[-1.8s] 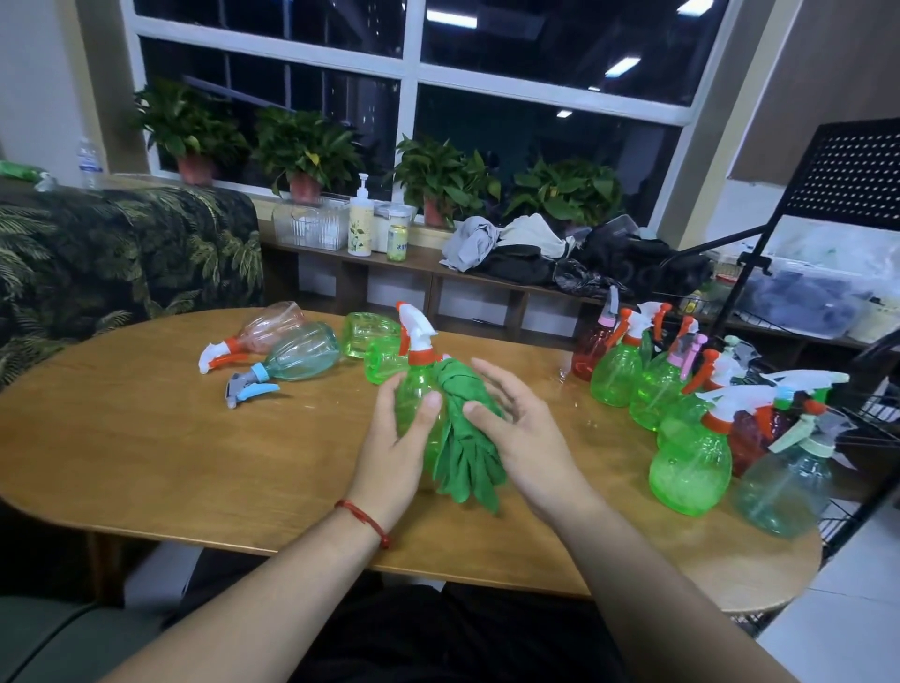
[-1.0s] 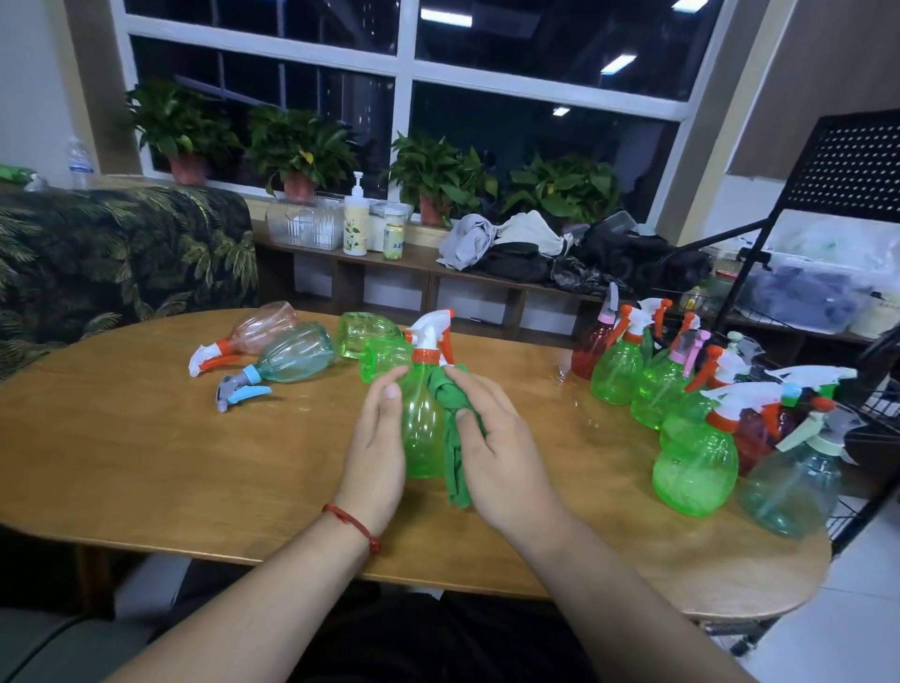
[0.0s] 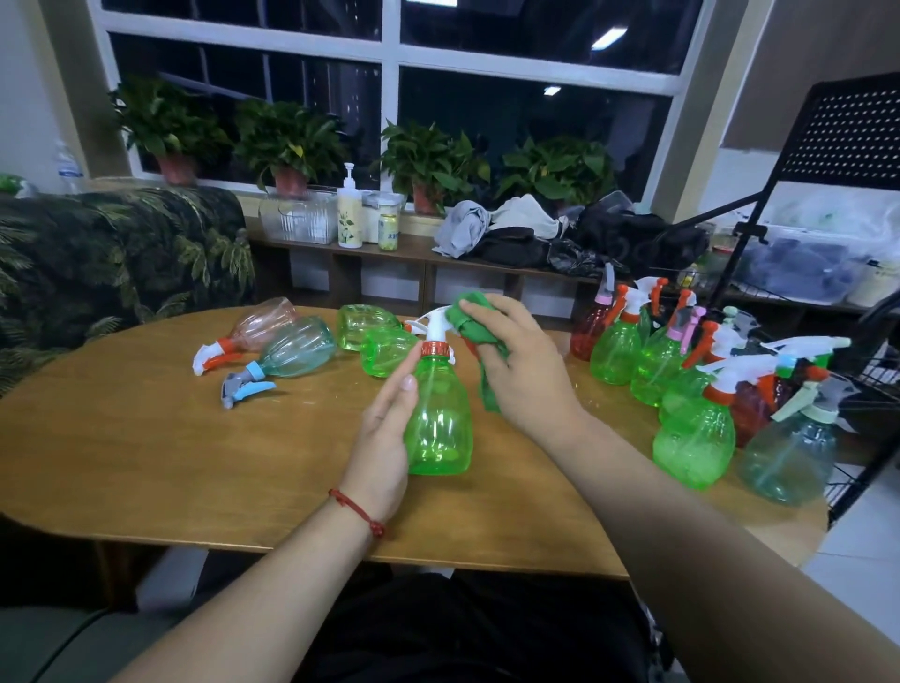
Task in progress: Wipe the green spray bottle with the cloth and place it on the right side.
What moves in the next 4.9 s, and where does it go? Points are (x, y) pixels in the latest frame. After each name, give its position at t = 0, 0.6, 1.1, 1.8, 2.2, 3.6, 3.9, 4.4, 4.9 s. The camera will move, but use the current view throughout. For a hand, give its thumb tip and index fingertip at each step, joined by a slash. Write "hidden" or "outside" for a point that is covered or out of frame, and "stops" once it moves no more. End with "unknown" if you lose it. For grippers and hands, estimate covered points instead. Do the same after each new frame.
green spray bottle with orange nozzle tip: (437, 404) (438, 408) (438, 408) (473, 412) (537, 373) (566, 328) stops
green spray bottle with pink nozzle tip: (392, 352) (392, 352) (392, 352) (392, 352) (392, 352) (419, 344) (418, 345) (490, 367) (474, 400)
green cloth: (481, 338) (490, 391) (497, 407) (527, 465) (593, 419) (544, 397) (541, 414) (509, 417) (507, 435)
left hand: (417, 372)/(419, 346) (414, 376)/(424, 343) (419, 374)/(427, 345) (481, 423)/(469, 384) (552, 401)/(531, 355) (403, 373)/(383, 319) (414, 373)/(384, 329) (496, 437)/(447, 375) (481, 477)/(459, 369)
right hand: (489, 345)/(464, 303) (492, 361)/(475, 327) (498, 369)/(478, 343) (522, 423)/(496, 396) (605, 391)/(602, 351) (568, 377)/(559, 360) (559, 389)/(550, 370) (517, 389)/(517, 359) (504, 392)/(492, 373)

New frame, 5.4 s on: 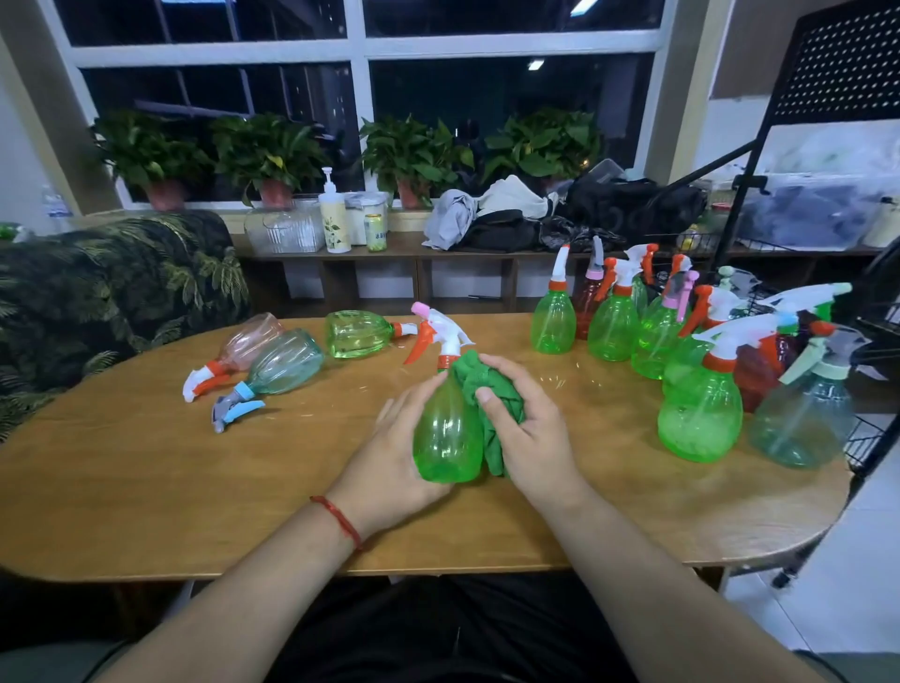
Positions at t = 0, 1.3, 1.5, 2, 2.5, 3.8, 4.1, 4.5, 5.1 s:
green spray bottle with pink nozzle tip: (449, 413) (434, 397) (439, 400) (393, 382) (420, 396) (431, 396) (415, 393) (394, 387) (418, 396)
green cloth: (491, 401) (475, 392) (486, 396) (461, 437) (450, 370) (482, 398) (464, 370) (464, 409) (464, 373)
left hand: (465, 477)/(451, 375) (464, 457)/(424, 363) (471, 465)/(430, 363) (447, 435)/(386, 351) (464, 452)/(419, 357) (467, 463)/(420, 361) (460, 454)/(407, 356) (457, 437)/(395, 352) (459, 450)/(408, 359)
right hand: (482, 392)/(482, 361) (458, 368)/(441, 347) (471, 371)/(452, 350) (461, 427)/(437, 404) (445, 358)/(420, 343) (461, 368)/(442, 350) (457, 360)/(437, 335) (460, 401)/(429, 379) (446, 357)/(437, 329)

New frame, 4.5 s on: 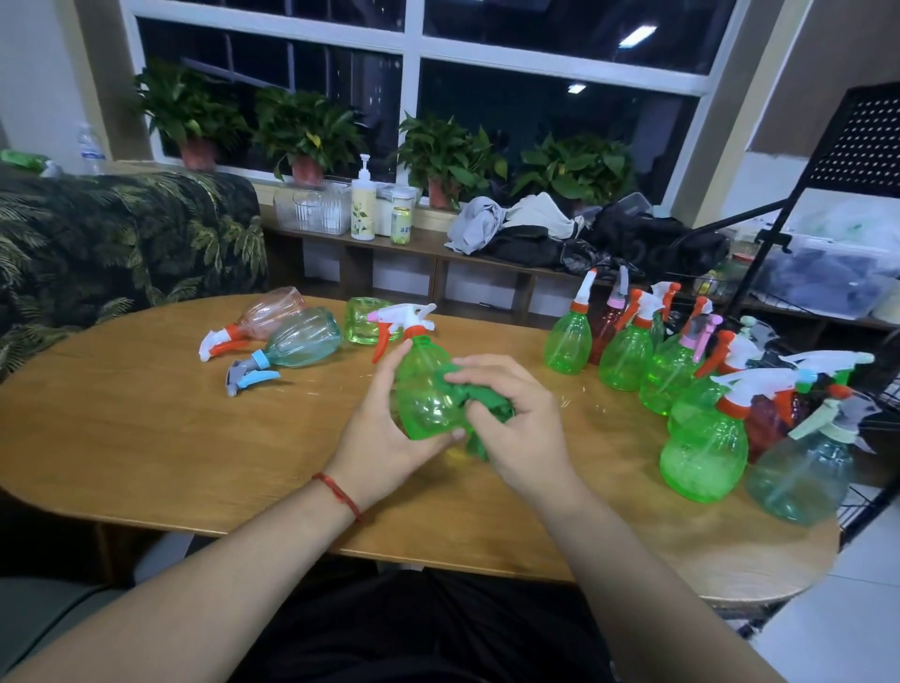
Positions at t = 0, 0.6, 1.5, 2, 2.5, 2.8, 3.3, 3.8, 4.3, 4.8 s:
green spray bottle with pink nozzle tip: (426, 379) (446, 392) (412, 372) (451, 396) (453, 405) (457, 400) (454, 397) (454, 395) (442, 390) (426, 384)
green cloth: (481, 411) (484, 377) (467, 430) (499, 388) (479, 376) (504, 395) (500, 389) (500, 384) (482, 380) (466, 414)
left hand: (469, 438)/(420, 346) (469, 450)/(432, 354) (450, 411)/(403, 346) (473, 455)/(441, 357) (480, 466)/(447, 360) (476, 456)/(448, 357) (474, 455)/(445, 354) (473, 453)/(441, 352) (470, 456)/(430, 351) (460, 438)/(421, 354)
right hand: (478, 403)/(452, 377) (470, 358)/(466, 330) (479, 415)/(453, 390) (486, 367)/(468, 342) (476, 370)/(452, 353) (493, 379)/(476, 353) (489, 374)/(471, 349) (490, 370)/(470, 342) (479, 384)/(452, 362) (471, 434)/(438, 418)

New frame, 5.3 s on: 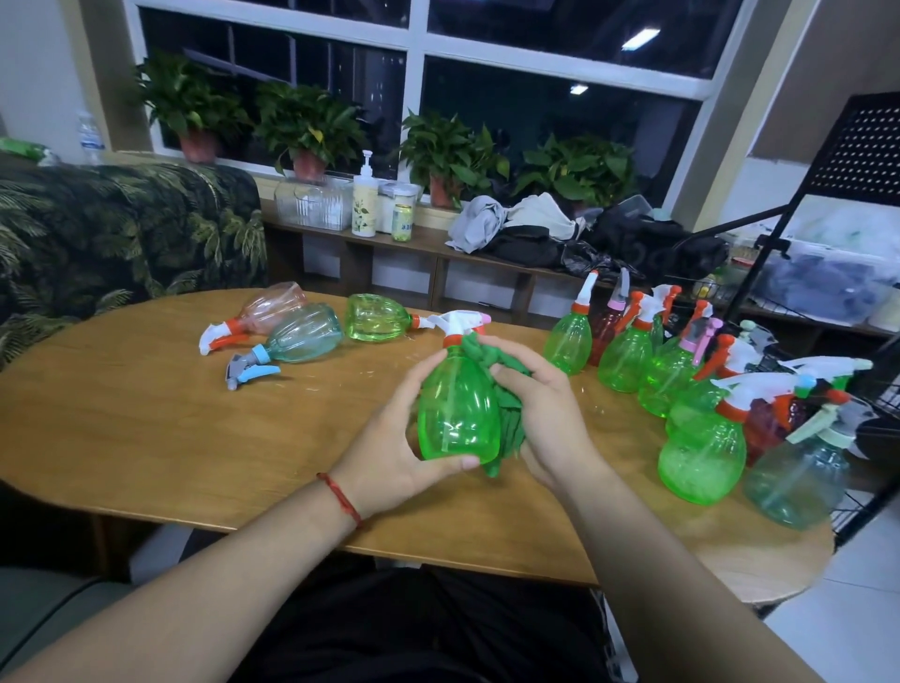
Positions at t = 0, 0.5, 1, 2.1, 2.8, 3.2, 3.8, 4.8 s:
green spray bottle with pink nozzle tip: (457, 400) (429, 382) (464, 397) (432, 379) (450, 383) (426, 367) (421, 366) (413, 360)
green cloth: (502, 397) (481, 422) (507, 396) (469, 401) (489, 409) (464, 450) (474, 440) (459, 423)
left hand: (479, 460)/(449, 354) (458, 423)/(423, 350) (478, 460)/(453, 358) (460, 435)/(424, 342) (469, 434)/(441, 347) (460, 401)/(416, 341) (430, 363)/(426, 357) (418, 352)/(425, 353)
right hand: (495, 374)/(478, 344) (488, 425)/(465, 399) (501, 381)/(490, 349) (479, 415)/(448, 386) (489, 379)/(475, 349) (481, 418)/(478, 386) (483, 412)/(491, 383) (451, 419)/(452, 390)

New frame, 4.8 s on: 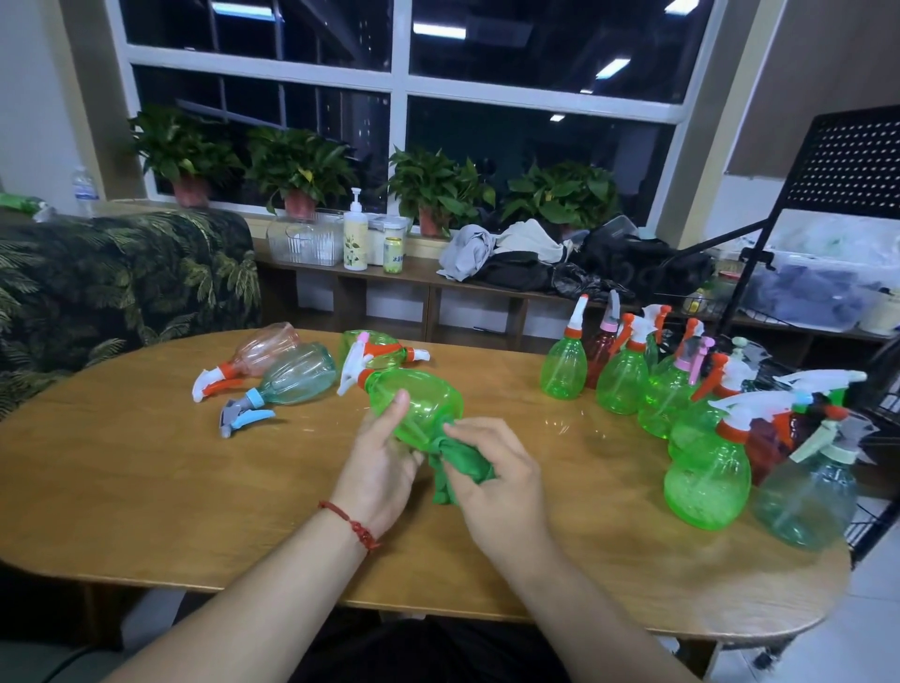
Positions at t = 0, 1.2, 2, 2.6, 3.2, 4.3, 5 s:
green spray bottle with pink nozzle tip: (408, 399) (445, 439) (447, 436) (459, 435) (435, 422) (450, 418) (455, 422)
green cloth: (457, 462) (467, 360) (517, 391) (498, 357) (497, 428) (498, 463) (502, 462)
left hand: (412, 391)/(420, 390) (464, 463)/(444, 389) (466, 467)/(444, 382) (476, 481)/(463, 387) (455, 447)/(417, 395) (417, 403)/(427, 400) (450, 430)/(448, 420)
right hand: (449, 457)/(448, 429) (470, 382)/(458, 349) (522, 365)/(518, 335) (497, 372)/(473, 351) (499, 399)/(494, 371) (498, 426)/(503, 400) (518, 413)/(520, 395)

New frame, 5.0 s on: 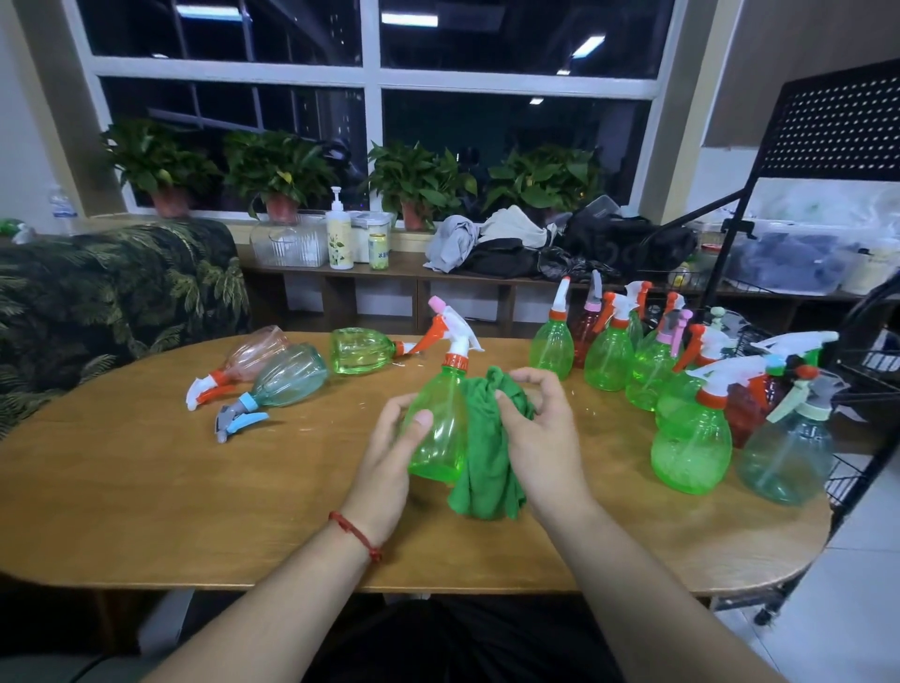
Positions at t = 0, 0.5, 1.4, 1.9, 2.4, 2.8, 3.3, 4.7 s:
green spray bottle with pink nozzle tip: (442, 408) (447, 419) (444, 414) (447, 420) (439, 406) (472, 399) (552, 341) (566, 359)
green cloth: (489, 444) (483, 367) (481, 366) (486, 362) (524, 424) (521, 469) (596, 456) (441, 432)
left hand: (436, 417)/(435, 407) (458, 432)/(424, 372) (439, 414)/(416, 363) (440, 420)/(430, 374) (424, 412)/(415, 369) (471, 410)/(469, 378) (575, 358)/(537, 339) (424, 392)/(422, 394)
right hand: (501, 396)/(502, 378) (492, 366)/(478, 328) (490, 350)/(476, 320) (470, 328)/(469, 301) (512, 373)/(499, 368) (513, 412)/(510, 389) (614, 410)/(616, 398) (427, 402)/(450, 367)

